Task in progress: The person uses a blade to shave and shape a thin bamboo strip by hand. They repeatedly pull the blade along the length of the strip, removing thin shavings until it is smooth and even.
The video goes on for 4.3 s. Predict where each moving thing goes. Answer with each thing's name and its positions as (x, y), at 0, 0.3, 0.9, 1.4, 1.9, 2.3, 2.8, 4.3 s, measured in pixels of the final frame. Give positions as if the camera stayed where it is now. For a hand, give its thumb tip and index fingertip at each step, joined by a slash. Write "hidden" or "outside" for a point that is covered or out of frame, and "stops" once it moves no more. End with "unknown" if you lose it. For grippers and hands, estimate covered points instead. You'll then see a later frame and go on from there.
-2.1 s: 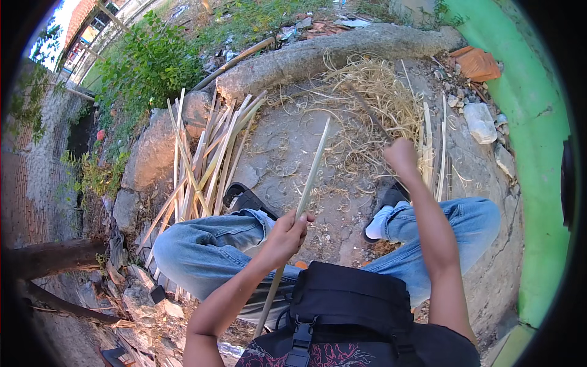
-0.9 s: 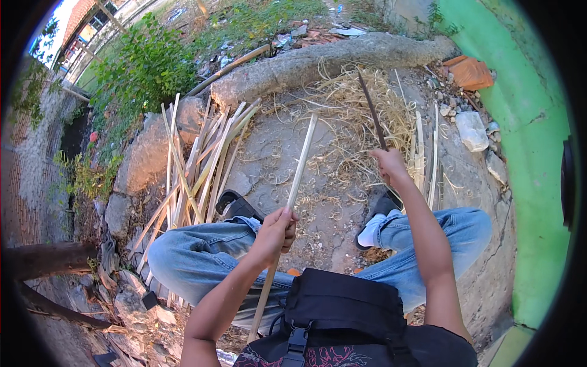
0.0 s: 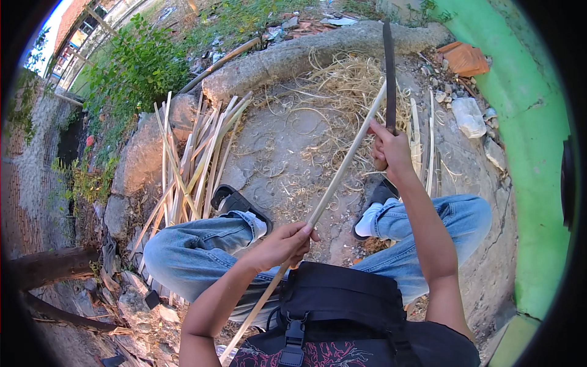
long dark blade with wooden handle: (391, 92) (300, 146) (284, 169) (271, 186) (379, 112) (286, 154) (327, 133) (346, 124)
long thin bamboo strip: (317, 213) (298, 186) (296, 212) (286, 194) (284, 200) (285, 197) (289, 209) (285, 215)
left hand: (310, 225)/(317, 239) (292, 202)/(299, 218) (291, 208)/(291, 226) (284, 198)/(287, 214) (281, 201)/(291, 217) (279, 199)/(287, 209) (283, 203)/(285, 220) (284, 214)/(286, 219)
right hand: (373, 118)/(375, 134) (334, 178)/(347, 186) (376, 143)/(380, 150) (320, 202)/(329, 203) (378, 143)/(380, 151) (326, 186)/(333, 187) (349, 161)/(354, 165) (368, 151)/(372, 152)

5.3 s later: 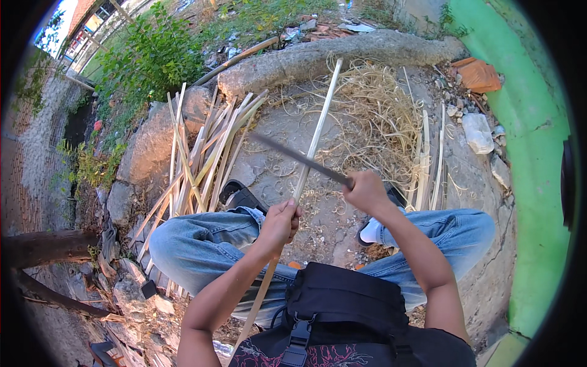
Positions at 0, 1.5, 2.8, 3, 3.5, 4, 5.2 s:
long dark blade with wooden handle: (307, 161) (402, 98) (411, 112) (311, 135) (331, 127) (319, 152) (323, 146)
long thin bamboo strip: (296, 196) (146, 42) (336, 161) (324, 156) (309, 172) (316, 173) (310, 165)
right hand: (345, 185)/(349, 184) (377, 159)/(382, 170) (389, 125)/(404, 141) (358, 171)/(372, 174) (367, 157)/(371, 161) (356, 178)/(364, 181) (364, 166)/(367, 168)

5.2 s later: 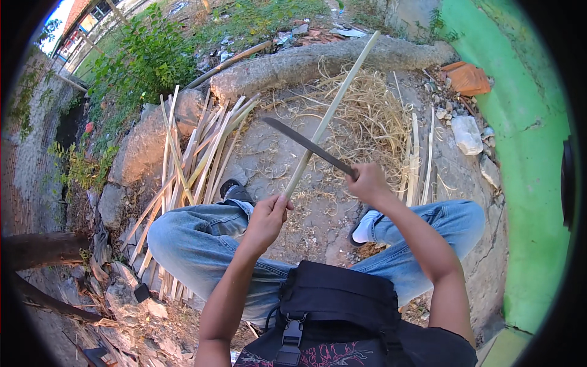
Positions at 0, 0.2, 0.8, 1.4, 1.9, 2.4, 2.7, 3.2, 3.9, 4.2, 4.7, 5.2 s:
long dark blade with wooden handle: (314, 148) (371, 110) (386, 99) (407, 97) (288, 178) (346, 123) (374, 96) (372, 91) (283, 192) (302, 155) (310, 136) (284, 194)
long thin bamboo strip: (302, 165) (310, 173) (326, 159) (335, 160) (314, 140) (304, 141) (291, 143) (353, 147) (306, 134) (307, 130) (291, 131) (302, 154)
left hand: (284, 193)/(289, 208) (287, 200)/(293, 215) (299, 196)/(307, 209) (304, 206)/(307, 219) (292, 187)/(292, 190) (285, 190)/(283, 196) (274, 192)/(278, 195) (315, 212)/(321, 214) (292, 200)/(299, 209) (291, 201)/(295, 209) (288, 196)/(296, 200) (310, 214)/(302, 214)
right hand: (354, 167)/(357, 169) (373, 144)/(376, 151) (371, 124)/(375, 142) (380, 122)/(388, 133) (334, 197)/(340, 195) (383, 143)/(387, 145) (378, 135)/(383, 144) (355, 127)/(363, 137) (329, 204)/(335, 202) (348, 168)/(352, 168) (343, 169)/(350, 174) (327, 208)/(332, 206)

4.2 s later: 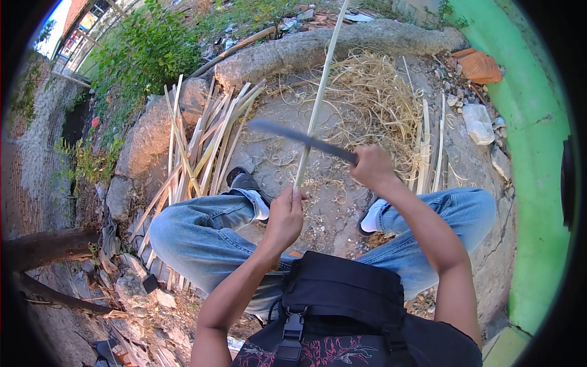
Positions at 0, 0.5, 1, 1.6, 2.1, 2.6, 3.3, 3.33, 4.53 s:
long dark blade with wooden handle: (310, 141) (319, 122) (291, 182) (302, 149) (312, 114) (342, 98) (331, 94) (332, 95) (295, 192)
long thin bamboo strip: (315, 116) (298, 117) (310, 140) (317, 115) (313, 137) (344, 117) (337, 115) (337, 114) (312, 131)
left hand: (298, 189)/(302, 197) (295, 184)/(303, 189) (317, 203)/(309, 203) (298, 194)/(302, 207) (304, 187)/(312, 200) (314, 198)/(320, 198) (284, 175)/(289, 178) (281, 175)/(286, 178) (311, 200)/(308, 203)
right hand: (358, 156)/(362, 155) (353, 157)/(360, 162) (336, 197)/(341, 195) (401, 135)/(403, 141) (322, 154)/(334, 167) (332, 131)/(340, 138) (328, 134)/(335, 141) (327, 133)/(334, 140) (342, 208)/(346, 204)

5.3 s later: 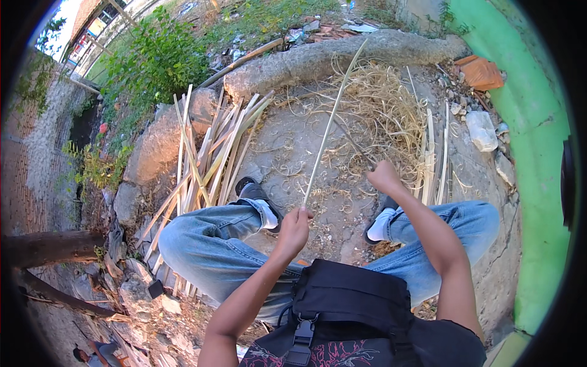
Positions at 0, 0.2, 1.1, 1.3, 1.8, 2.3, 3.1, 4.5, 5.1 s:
long dark blade with wooden handle: (352, 142) (344, 151) (298, 231) (301, 233) (290, 238) (297, 224) (344, 162) (336, 141) (269, 227)
long thin bamboo strip: (324, 141) (313, 134) (312, 173) (306, 172) (300, 172) (305, 170) (313, 172) (304, 178) (311, 152)
left hand: (304, 205)/(308, 215) (300, 198)/(309, 210) (303, 257)/(313, 254) (299, 257)/(308, 254) (289, 254)/(297, 252) (292, 251)/(300, 251) (292, 254)/(303, 255) (275, 273)/(282, 282) (277, 280)/(281, 299)
right hand: (371, 174)/(376, 173) (358, 182)/(366, 190) (350, 242)/(356, 237) (349, 242)/(352, 239) (338, 249)/(341, 247) (339, 235)/(341, 231) (360, 189)/(366, 190) (336, 177)/(348, 188) (327, 238)/(332, 235)

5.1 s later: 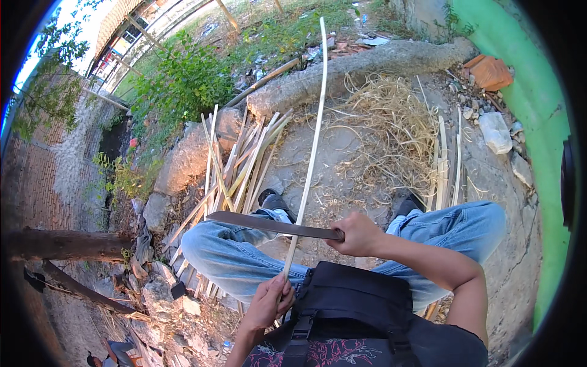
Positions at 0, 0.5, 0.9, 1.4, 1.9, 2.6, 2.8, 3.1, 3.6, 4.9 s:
long dark blade with wooden handle: (280, 228) (364, 135) (293, 219) (384, 130) (382, 137) (363, 136) (357, 137) (317, 142) (307, 181) (390, 114)
long thin bamboo strip: (312, 161) (327, 161) (332, 157) (343, 152) (364, 165) (312, 143) (303, 155) (308, 168) (315, 183) (327, 203)
left hand: (282, 272)/(285, 290) (288, 285)/(292, 301) (302, 263)/(303, 269) (264, 295)/(273, 302) (277, 277)/(272, 264) (305, 177)/(314, 189) (301, 179)/(310, 192) (306, 184)/(316, 194) (312, 193)/(317, 208) (319, 210)/(322, 224)
right hand: (331, 239)/(337, 236) (369, 164)/(376, 173) (342, 231)/(347, 229) (382, 136)/(372, 156) (364, 152)/(358, 161) (366, 167)/(380, 149) (358, 170)/(370, 144) (353, 180)/(348, 156) (344, 197)/(331, 183) (397, 130)/(400, 131)

